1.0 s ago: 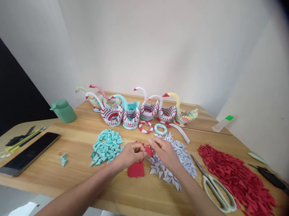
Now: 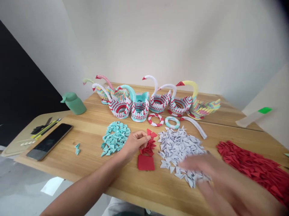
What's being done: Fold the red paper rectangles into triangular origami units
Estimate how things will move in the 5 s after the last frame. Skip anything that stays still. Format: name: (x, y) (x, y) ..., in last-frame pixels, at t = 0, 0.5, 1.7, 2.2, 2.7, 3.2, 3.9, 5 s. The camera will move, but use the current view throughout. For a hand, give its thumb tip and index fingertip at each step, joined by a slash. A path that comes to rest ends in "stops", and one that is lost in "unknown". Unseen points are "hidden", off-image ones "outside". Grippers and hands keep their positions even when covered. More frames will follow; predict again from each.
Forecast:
small red paper piece: (151, 134) (154, 141) (157, 146) (157, 146) (157, 147) (158, 145) (155, 146) (153, 146)
left hand: (152, 136)/(147, 142) (158, 144)/(152, 149) (159, 142)/(154, 148) (159, 143)/(153, 148) (160, 145)/(156, 150) (160, 145)/(154, 149) (155, 141)/(152, 148) (155, 141)/(152, 146)
right hand: (188, 176)/(176, 165) (158, 143)/(157, 145) (160, 147)/(160, 152) (159, 147)/(159, 152) (160, 144)/(160, 150) (162, 143)/(162, 149) (159, 144)/(156, 147) (156, 146)/(156, 150)

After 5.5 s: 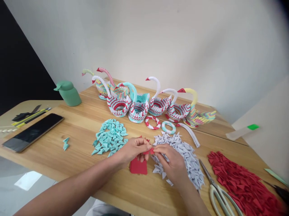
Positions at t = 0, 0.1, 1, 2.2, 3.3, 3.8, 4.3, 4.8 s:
left hand: (153, 145)/(149, 152) (153, 146)/(150, 152) (153, 153)/(148, 154) stops
right hand: (157, 152)/(152, 152) (157, 152)/(152, 153) (156, 153)/(151, 155) (158, 147)/(154, 142) (156, 149)/(153, 152) (154, 149)/(151, 152) (157, 148)/(157, 154) (155, 148)/(155, 154)

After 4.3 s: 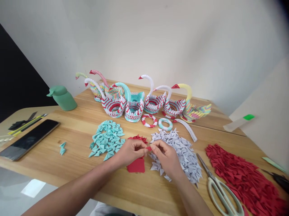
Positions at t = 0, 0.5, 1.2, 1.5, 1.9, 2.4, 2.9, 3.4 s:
left hand: (149, 151)/(146, 155) (148, 150)/(147, 154) (148, 146)/(147, 150) (151, 153)/(150, 156) (151, 152)/(147, 156) (148, 151)/(148, 155) (148, 154)/(150, 156) (150, 150)/(148, 149)

